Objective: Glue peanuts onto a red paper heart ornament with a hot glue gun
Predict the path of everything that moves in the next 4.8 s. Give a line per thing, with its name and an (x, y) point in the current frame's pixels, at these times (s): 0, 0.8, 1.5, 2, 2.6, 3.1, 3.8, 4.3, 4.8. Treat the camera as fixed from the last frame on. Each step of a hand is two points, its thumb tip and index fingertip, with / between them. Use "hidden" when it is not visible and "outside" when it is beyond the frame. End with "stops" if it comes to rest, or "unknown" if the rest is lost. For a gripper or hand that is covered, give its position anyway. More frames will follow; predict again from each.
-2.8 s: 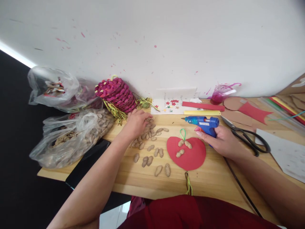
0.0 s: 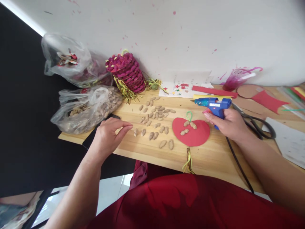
pale peanut in shell: (136, 132) (136, 132) (136, 132) (137, 135) (139, 138) stops
left hand: (131, 127)/(131, 126) (132, 131)/(132, 134) (134, 134)/(137, 126) (133, 135)/(135, 124) (138, 140)/(142, 129) (139, 118)/(141, 117) (155, 108)/(160, 109) (158, 110)/(160, 110) (156, 105)/(161, 106)
right hand: (204, 113)/(206, 116) (204, 113)/(210, 119) (204, 113)/(206, 117) (204, 113)/(207, 117) (203, 113)/(206, 117) (204, 113)/(205, 116) (205, 113)/(212, 121) unknown

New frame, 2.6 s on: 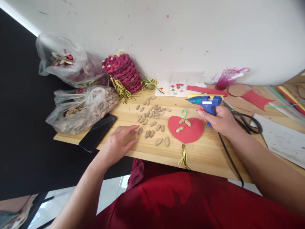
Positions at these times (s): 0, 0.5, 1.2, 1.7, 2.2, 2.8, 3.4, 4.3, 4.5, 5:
left hand: (135, 139)/(138, 127) (135, 116)/(138, 116) (151, 107)/(156, 108) (155, 109)/(157, 109) (152, 104)/(157, 105) (153, 108)/(163, 106) (158, 103)/(166, 101) (144, 97)/(147, 98) (147, 98)/(148, 99) (130, 113)/(132, 113)
right hand: (197, 111)/(200, 115) (198, 111)/(199, 114) (199, 111)/(205, 118) unknown

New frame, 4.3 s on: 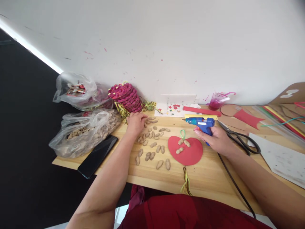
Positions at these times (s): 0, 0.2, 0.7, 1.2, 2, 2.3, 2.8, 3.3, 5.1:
small brown peanut in shell: hidden hidden hidden hidden (136, 143) (136, 145) (139, 148) hidden (132, 151)
left hand: (144, 118)/(147, 118) (147, 119)/(147, 119) (131, 134)/(133, 134) (129, 142)/(130, 141) (135, 144)/(135, 147) (135, 146)/(135, 149) (138, 148)/(137, 152) (127, 147)/(128, 148) (145, 126)/(144, 124)
right hand: (195, 131)/(195, 133) (195, 131)/(196, 133) (194, 131)/(198, 134) (195, 131)/(199, 134) (194, 131)/(201, 137) (194, 131)/(200, 136) (195, 131)/(201, 136) (194, 131)/(198, 135) (195, 131)/(197, 133)

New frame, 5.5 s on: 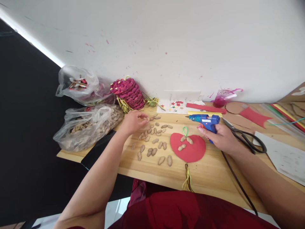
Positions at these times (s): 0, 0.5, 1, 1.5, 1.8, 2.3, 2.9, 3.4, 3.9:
slender tan peanut in shell: (145, 119) (144, 123) (143, 129) (148, 159) (149, 163) (150, 163) stops
left hand: (148, 121)/(146, 118) (142, 123)/(145, 126) (140, 130)/(143, 135) (149, 160)/(150, 156) (147, 166)/(151, 158) (148, 164)/(150, 159) (150, 165)/(153, 159) (137, 155)/(139, 152) (142, 159)/(146, 155)

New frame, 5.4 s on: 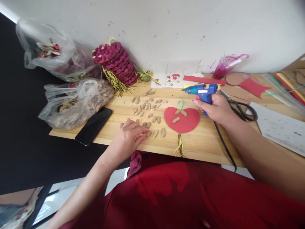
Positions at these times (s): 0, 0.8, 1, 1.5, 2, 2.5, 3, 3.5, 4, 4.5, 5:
dark peanut in shell: (144, 125) (144, 125) (144, 125) (144, 125) (144, 125) (145, 126) (158, 120) (184, 118) (184, 120) (180, 118) (142, 125)
left hand: (145, 135)/(148, 133) (148, 134)/(152, 129) (145, 130)/(147, 128) (125, 121)/(126, 120) (137, 126)/(141, 123) (141, 127)/(144, 125) (157, 122)/(157, 119) (182, 120)/(182, 120) (182, 120)/(184, 119) (177, 119)/(177, 118) (140, 128)/(141, 125)

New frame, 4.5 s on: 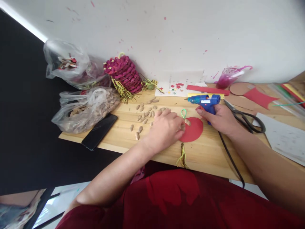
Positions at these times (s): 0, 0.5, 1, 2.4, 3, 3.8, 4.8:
pale peanut in shell: (138, 136) (138, 136) (138, 136) (137, 138) (156, 133) (186, 128) (186, 129)
dark peanut in shell: (183, 127) (145, 132) stops
left hand: (180, 128)/(180, 127) (143, 135)/(144, 132) (132, 132)/(132, 134) (135, 139)/(136, 136) (157, 135)/(157, 131) (184, 129)/(185, 127) (178, 127)/(176, 127)

